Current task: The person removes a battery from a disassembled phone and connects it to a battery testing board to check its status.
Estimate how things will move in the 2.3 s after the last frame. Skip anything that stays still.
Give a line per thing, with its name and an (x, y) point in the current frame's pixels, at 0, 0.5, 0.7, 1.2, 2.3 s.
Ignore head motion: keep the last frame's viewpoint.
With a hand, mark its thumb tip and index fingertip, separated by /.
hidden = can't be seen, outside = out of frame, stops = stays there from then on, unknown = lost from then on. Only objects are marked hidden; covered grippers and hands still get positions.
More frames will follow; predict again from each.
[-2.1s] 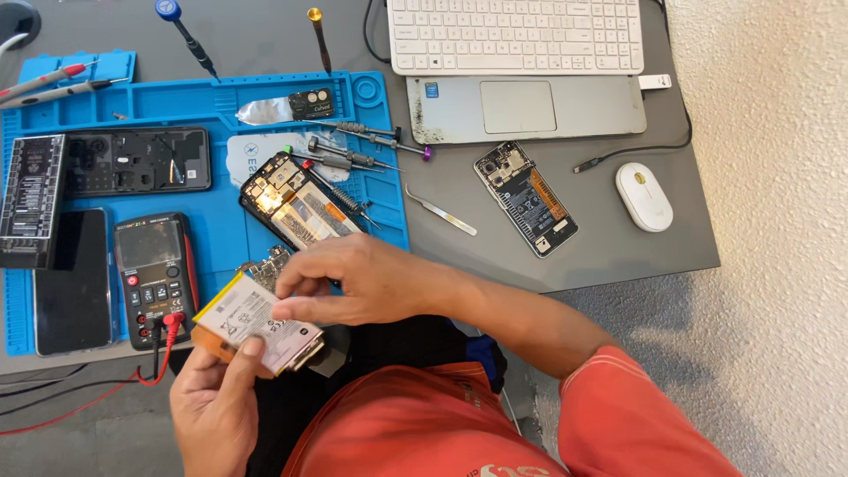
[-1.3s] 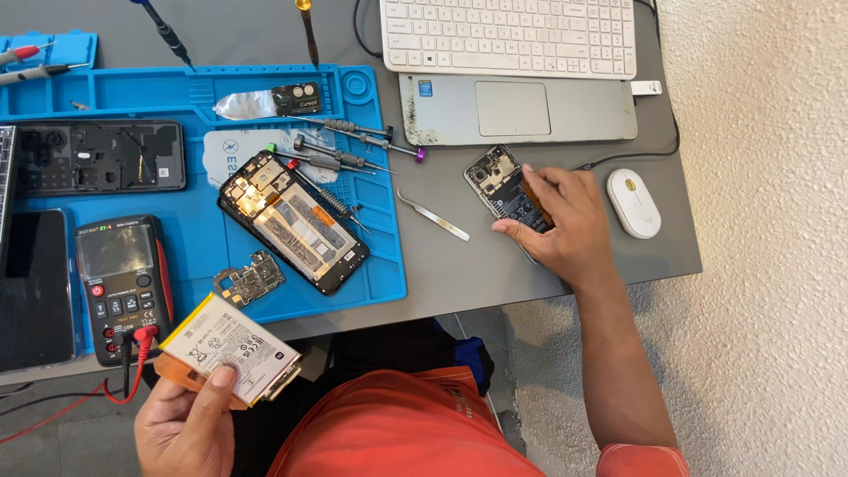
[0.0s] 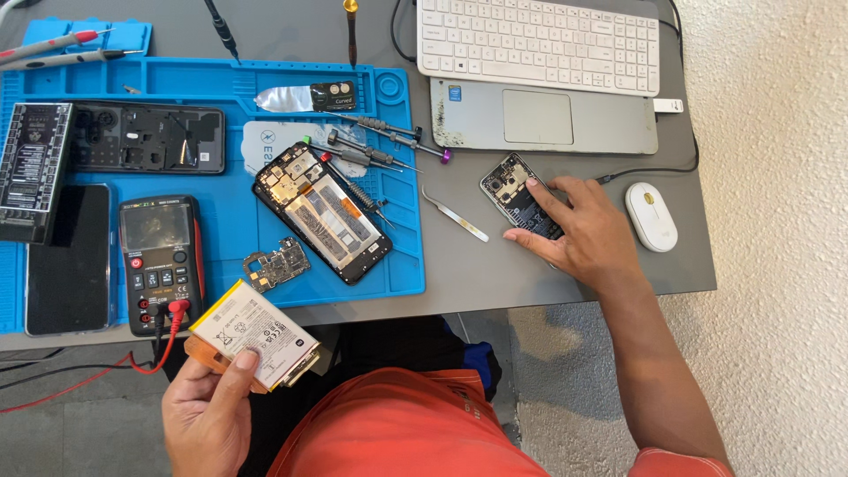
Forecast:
white phone batteries with yellow and orange edges: (254, 337) (264, 335) (247, 341) (254, 336) (269, 361)
opened teal phone with black battery and orange flex cable: (527, 207) (524, 215) (527, 211) (526, 221) (481, 257)
left hand: (249, 362)/(241, 334) (259, 363)/(262, 332) (242, 369)/(247, 346) (249, 364)/(249, 331) (256, 404)/(272, 378)
right hand: (509, 238)/(530, 190) (512, 247)/(535, 189) (526, 239)/(544, 175) (535, 255)/(542, 189) (288, 345)/(270, 310)

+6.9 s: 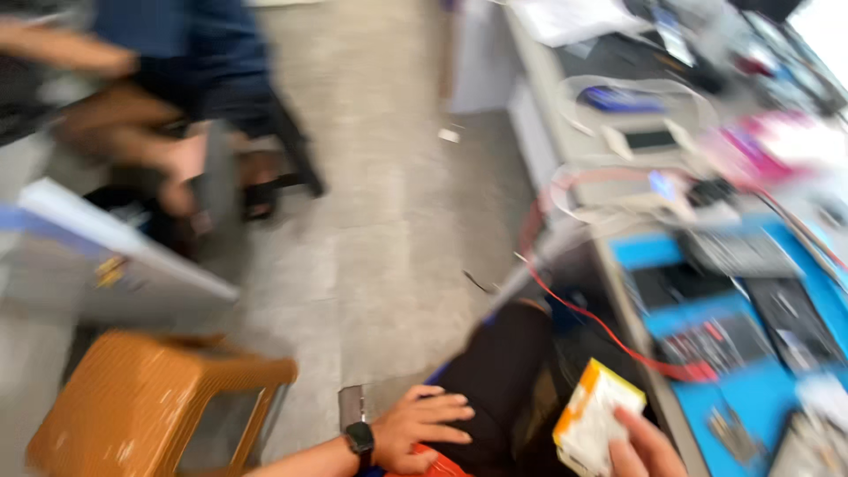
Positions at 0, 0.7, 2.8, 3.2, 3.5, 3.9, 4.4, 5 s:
white phone batteries with yellow and orange edges: (599, 417) outside outside outside outside outside outside outside
left hand: (437, 458)/(467, 446) (493, 413)/(510, 377) (537, 376)/(530, 383) (553, 379)/(551, 381) (555, 381)/(552, 383) (557, 330)/(554, 341) (698, 277)/(715, 259) (657, 313)/(672, 260)
right hand: (613, 450)/(613, 417) outside outside outside outside outside outside outside

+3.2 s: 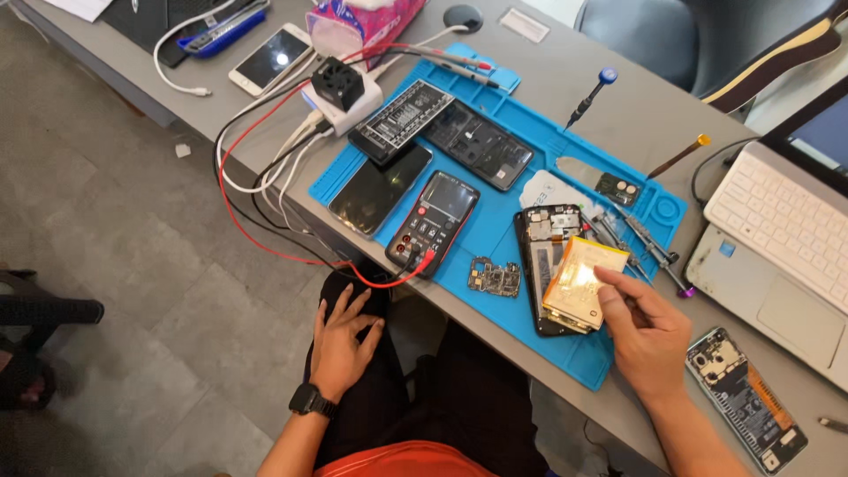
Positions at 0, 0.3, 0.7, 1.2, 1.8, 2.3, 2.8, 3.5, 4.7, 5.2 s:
white phone batteries with yellow and orange edges: (583, 282) (586, 283) (586, 284) (580, 286) (584, 284) (494, 230) (581, 285) (567, 293) stops
blue smartphone in clear case: (379, 187) (379, 187) (379, 187) (379, 187) (388, 187) (358, 205) (237, 315) (383, 357) (393, 311) (373, 316)
left hand: (381, 331)/(385, 330) (382, 332)/(386, 332) (312, 318)/(323, 326) (380, 179)/(380, 152) (389, 226)/(362, 174) (366, 243)/(333, 185) (205, 380)/(288, 297) (332, 350)/(416, 334) (347, 302)/(422, 284) (320, 289)/(420, 277)
right hand: (606, 298)/(601, 279) (611, 297)/(606, 278) (610, 296)/(604, 279) (604, 300)/(597, 281) (601, 295)/(601, 275) (515, 237)/(506, 220) (605, 292)/(584, 280) (589, 324)/(599, 296) outside/(653, 465) outside/(672, 461)

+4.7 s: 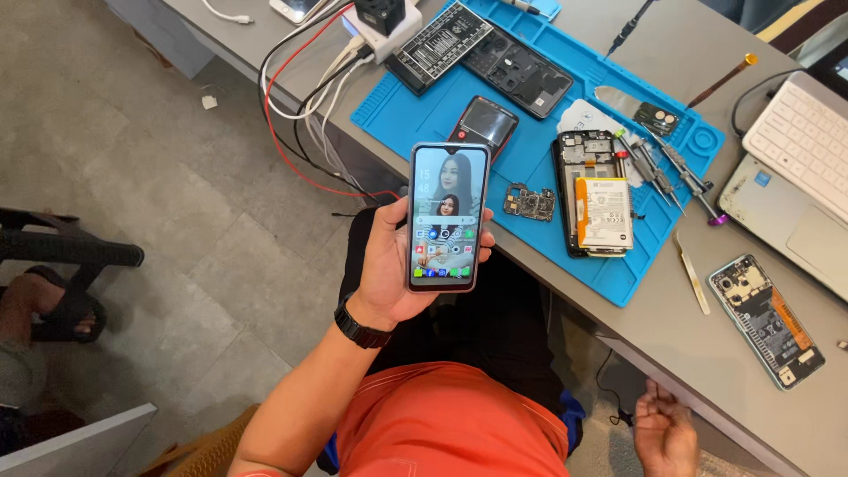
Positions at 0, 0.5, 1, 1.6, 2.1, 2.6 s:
blue smartphone in clear case: (447, 217) (431, 218) (507, 276) (601, 430) (669, 445) hidden
white desk drawer: (689, 397) (697, 401) (728, 455) outside outside outside
left hand: (407, 204)/(474, 194) (386, 187)/(474, 183) (479, 240)/(543, 251) (626, 421)/(627, 421) (666, 439)/(652, 432) (613, 387)/(629, 420)
right hand: (659, 408)/(669, 397) (688, 414)/(689, 390) (672, 429)/(677, 429) outside (655, 475)/(648, 455) (630, 476)/(622, 458)

